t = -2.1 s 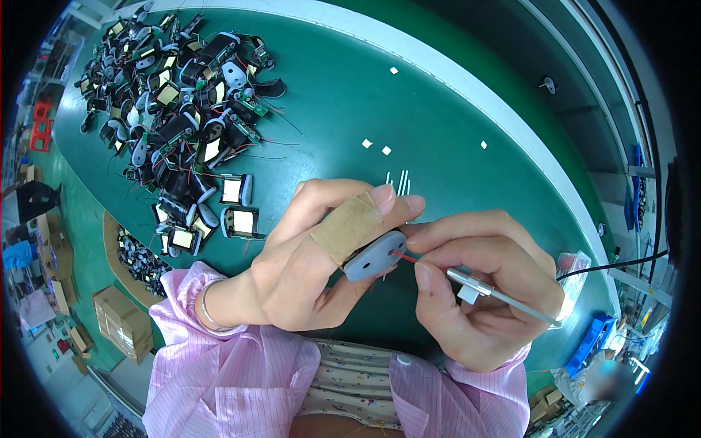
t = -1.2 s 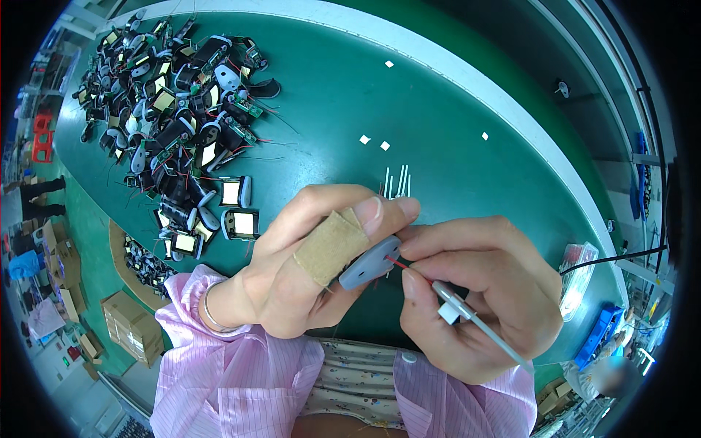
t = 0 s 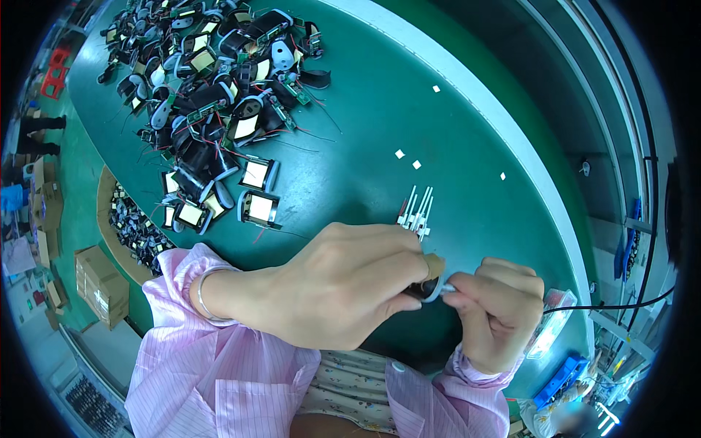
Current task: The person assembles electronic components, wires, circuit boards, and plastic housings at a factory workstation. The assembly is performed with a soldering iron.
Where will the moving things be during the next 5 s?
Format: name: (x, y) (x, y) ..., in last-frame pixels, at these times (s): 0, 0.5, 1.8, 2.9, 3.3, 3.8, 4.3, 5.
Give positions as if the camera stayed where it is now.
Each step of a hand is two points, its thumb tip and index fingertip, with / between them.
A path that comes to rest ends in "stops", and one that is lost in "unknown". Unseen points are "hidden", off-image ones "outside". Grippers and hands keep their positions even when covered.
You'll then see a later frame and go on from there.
black housing with grey cap: (427, 285) (517, 116) (585, 142) stops
black housing with grey cap: (259, 208) (260, 207) (385, 228) (371, 220) (368, 259) (398, 250) (409, 263) (407, 268)
metal rod with red wires: (449, 288) hidden (589, 161) stops
metal rod with red wires: hidden hidden (442, 286) (515, 256) (478, 273) (504, 273) (509, 297) (499, 322)
left hand: (416, 300)/(441, 264) (241, 198)/(220, 193) (403, 283)/(396, 278) (380, 224)/(414, 201) (404, 278)/(407, 274) (407, 272)/(425, 234) (409, 303)/(427, 232) (409, 311)/(428, 237)
right hand: (449, 293)/(453, 284) (547, 153)/(554, 145) (426, 282)/(433, 274) (461, 266)/(470, 254) (426, 271)/(439, 265) (449, 266)/(461, 257) (452, 281)/(469, 269) (450, 295)/(465, 289)

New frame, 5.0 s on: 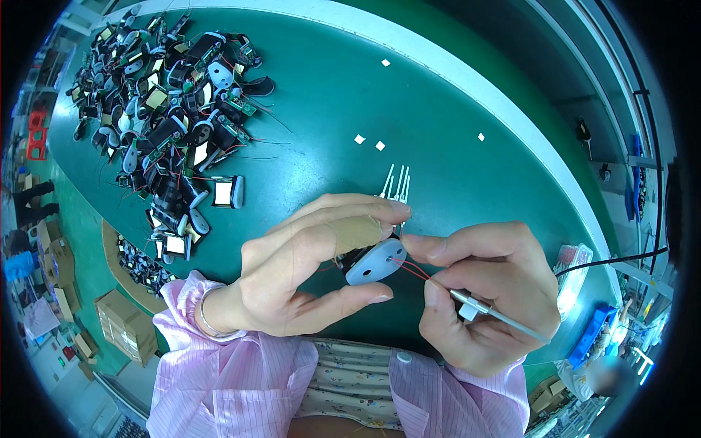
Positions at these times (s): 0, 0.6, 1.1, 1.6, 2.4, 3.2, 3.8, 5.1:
black housing with grey cap: (372, 262) (371, 268) (379, 268) (379, 267) (339, 274) (366, 282) (364, 289) (369, 295)
metal rod with red wires: (485, 310) (474, 317) (472, 316) (468, 319) (446, 297) (453, 344) (456, 347) (451, 338)
left hand: (384, 307)/(383, 226) (388, 307)/(382, 229) (381, 316)/(379, 233) (379, 326)/(373, 233) (377, 300)/(371, 286) (392, 321)/(391, 234) (390, 331)/(393, 251) (386, 328)/(402, 264)
right hand: (421, 286)/(440, 276) (416, 284)/(433, 276) (414, 283)/(428, 278) (412, 287)/(429, 279) (402, 299)/(408, 287) (426, 290)/(443, 280) (421, 306)/(440, 298) (431, 295)/(428, 285)

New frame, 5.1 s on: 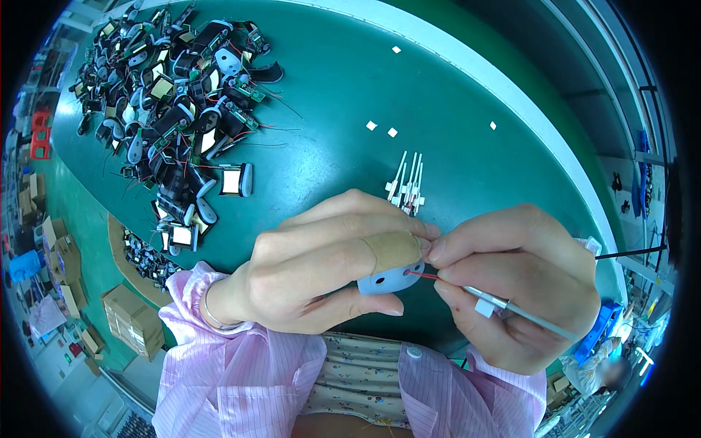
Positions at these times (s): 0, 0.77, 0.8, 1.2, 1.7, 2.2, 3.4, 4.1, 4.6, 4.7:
black housing with grey cap: (390, 277) (391, 279) (390, 278) (381, 249) (379, 246) (406, 222) (563, 38) stops
black housing with grey cap: (235, 180) (235, 180) (235, 180) (235, 180) (235, 180) (235, 180) (286, 161) (382, 199) (369, 204) (373, 203)
metal rod with red wires: (504, 306) (480, 328) (478, 326) (449, 279) (415, 253) (393, 243) (583, 75) stops
metal rod with red wires: hidden hidden hidden hidden hidden hidden (396, 186) (419, 249) (489, 231) (495, 238)
left hand: (403, 316)/(420, 248) (404, 318)/(414, 251) (404, 318)/(415, 249) (402, 289)/(405, 210) (392, 271)/(398, 219) (397, 250)/(401, 206) (287, 158)/(309, 130) (399, 261)/(394, 259) (396, 256)/(399, 250) (398, 253)/(402, 248)
right hand: (449, 280)/(448, 268) (439, 287)/(438, 279) (437, 286)/(436, 277) (425, 291)/(446, 241) (433, 248)/(435, 233) (446, 221)/(448, 211) (413, 188)/(405, 181) (441, 259)/(437, 247) (421, 268)/(429, 242) (429, 260)/(436, 244)

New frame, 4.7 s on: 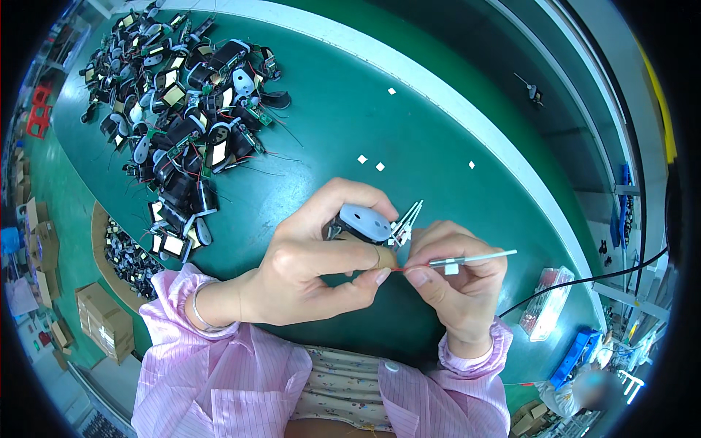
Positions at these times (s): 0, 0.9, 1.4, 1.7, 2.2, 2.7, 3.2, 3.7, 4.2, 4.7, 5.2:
black housing with grey cap: (359, 226) (375, 258) (376, 267) (377, 266) (369, 255) (369, 265) (395, 234) (552, 150) stops
black housing with grey cap: (217, 149) (217, 149) (217, 149) (217, 149) (217, 149) (217, 149) (217, 149) (245, 153) (299, 187) (346, 212) (340, 209)
metal rod with red wires: (462, 260) (487, 269) (472, 299) (471, 302) (439, 262) (406, 269) (410, 235) (556, 169) stops
metal rod with red wires: hidden hidden hidden hidden hidden (376, 220) (377, 219) (377, 219) (425, 237) (415, 261) (444, 258)
left hand: (378, 269)/(382, 265) (375, 264)/(390, 209) (379, 265)/(388, 217) (376, 265)/(383, 221) (380, 294)/(387, 226) (376, 290)/(384, 240) (377, 254)/(382, 210) (231, 150)/(227, 135) (295, 184)/(299, 123) (372, 270)/(362, 259) (358, 267)/(354, 267)
right hand: (404, 276)/(411, 262) (426, 268)/(432, 257) (410, 282)/(420, 269) (413, 275)/(422, 263) (416, 274)/(430, 239) (411, 273)/(417, 256) (425, 242)/(433, 229) (385, 222)/(391, 214) (413, 244)/(414, 230) (404, 273)/(406, 255) (415, 275)/(427, 241)

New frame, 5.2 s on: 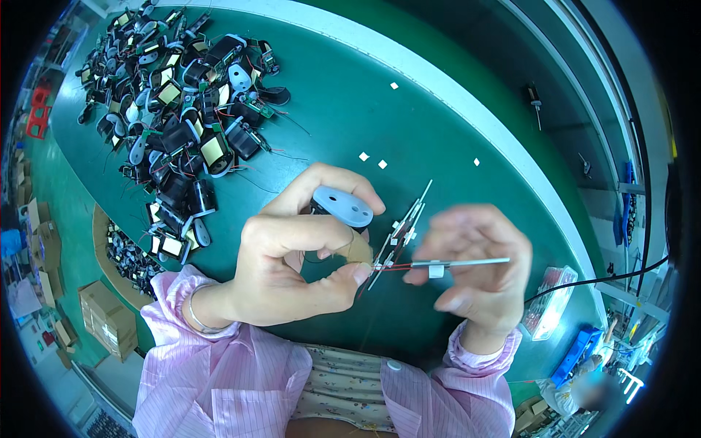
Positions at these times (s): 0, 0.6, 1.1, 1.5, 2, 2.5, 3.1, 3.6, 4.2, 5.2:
black housing with grey cap: (341, 210) (360, 232) (372, 267) (373, 273) (376, 284) (373, 254) (370, 265) (391, 230) (518, 89) (518, 89)
black housing with grey cap: (243, 139) (243, 139) (243, 139) (243, 139) (243, 139) (243, 139) (243, 139) (243, 139) (269, 139) (323, 252)
metal rod with red wires: (449, 264) (487, 253) (486, 280) (478, 285) (478, 302) (444, 277) (407, 273) (401, 237) (507, 94) (507, 94)
metal rod with red wires: hidden hidden hidden hidden hidden hidden hidden hidden (374, 264) (396, 259)
left hand: (359, 272)/(355, 271) (367, 259)/(368, 190) (377, 268)/(391, 233) (375, 267)/(390, 237) (380, 275)/(396, 245) (378, 280)/(392, 224) (373, 291)/(388, 241) (377, 255)/(385, 216) (268, 155)/(252, 116) (366, 278)/(350, 274)
right hand: (418, 282)/(431, 247) (420, 258)/(432, 245) (415, 274)/(433, 269) (410, 275)/(424, 269) (412, 287)/(428, 281) (399, 282)/(422, 247) (417, 275)/(420, 257) (415, 243)/(414, 231) (397, 256)/(392, 252) (433, 263)/(431, 252)

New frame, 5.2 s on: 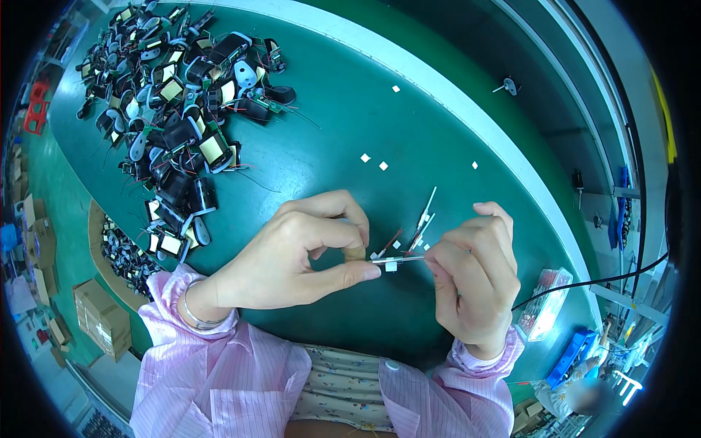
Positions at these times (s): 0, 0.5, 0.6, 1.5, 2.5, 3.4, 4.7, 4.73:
black housing with grey cap: (326, 252) (327, 254) (326, 245) (354, 234) (365, 253) (354, 241) (357, 256) (357, 257)
metal rod with red wires: (399, 260) (399, 261) (412, 255) (474, 254) (465, 281) (489, 270) (464, 289) (464, 288)
left hand: (369, 278)/(353, 273) (358, 270)/(363, 265) (360, 263)/(368, 260) (367, 256)/(389, 207) (364, 251)/(389, 207) (362, 256)/(381, 216) (357, 254)/(379, 190) (357, 255)/(379, 191)
right hand: (434, 263)/(433, 252) (415, 271)/(412, 242) (426, 249)/(453, 195) (420, 260)/(422, 242) (399, 269)/(418, 250) (426, 265)/(432, 257) (408, 270)/(413, 260) (409, 269)/(413, 258)

